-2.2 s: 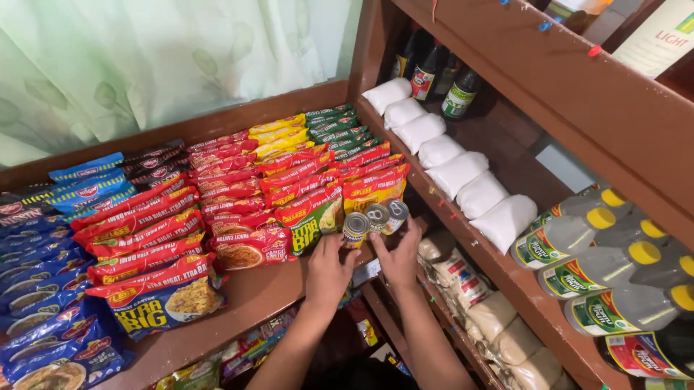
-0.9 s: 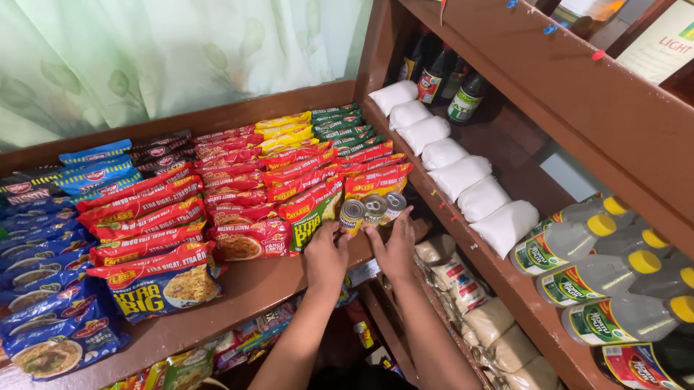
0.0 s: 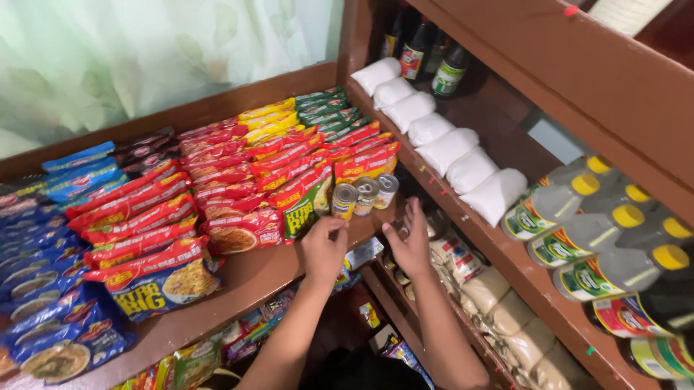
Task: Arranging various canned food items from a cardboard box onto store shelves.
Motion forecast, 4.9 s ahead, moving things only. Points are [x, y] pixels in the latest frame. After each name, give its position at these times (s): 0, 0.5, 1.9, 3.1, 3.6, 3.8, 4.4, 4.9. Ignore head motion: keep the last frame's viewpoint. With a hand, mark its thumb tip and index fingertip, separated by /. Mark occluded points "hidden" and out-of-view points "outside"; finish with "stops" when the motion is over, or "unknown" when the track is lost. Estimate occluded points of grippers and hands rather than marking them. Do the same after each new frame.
left hand: [345, 226]/[340, 222] [468, 317]/[460, 303] outside outside outside outside outside outside
right hand: [385, 226]/[417, 199] [456, 332]/[462, 316] outside outside outside outside outside outside

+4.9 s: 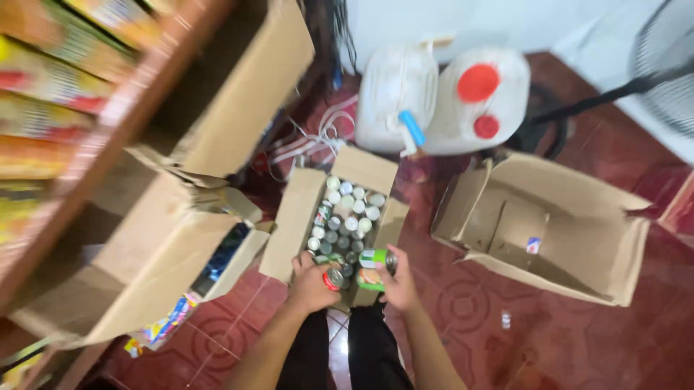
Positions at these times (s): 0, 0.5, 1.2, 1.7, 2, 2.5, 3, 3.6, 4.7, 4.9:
red-label can: [332, 280] [216, 383] outside outside outside outside outside outside outside outside
dark green can with orange food picture: [326, 260] [252, 347] outside outside outside outside outside outside stops
bright green-label can: [377, 259] [316, 312] outside outside outside outside outside outside stops
green can with bean picture: [372, 280] [315, 364] outside outside outside outside outside outside outside outside
left hand: [336, 297]/[339, 267] outside/[236, 358] outside outside outside outside outside outside outside outside
right hand: [378, 265]/[388, 247] [310, 338]/[319, 297] outside outside outside outside outside outside outside outside

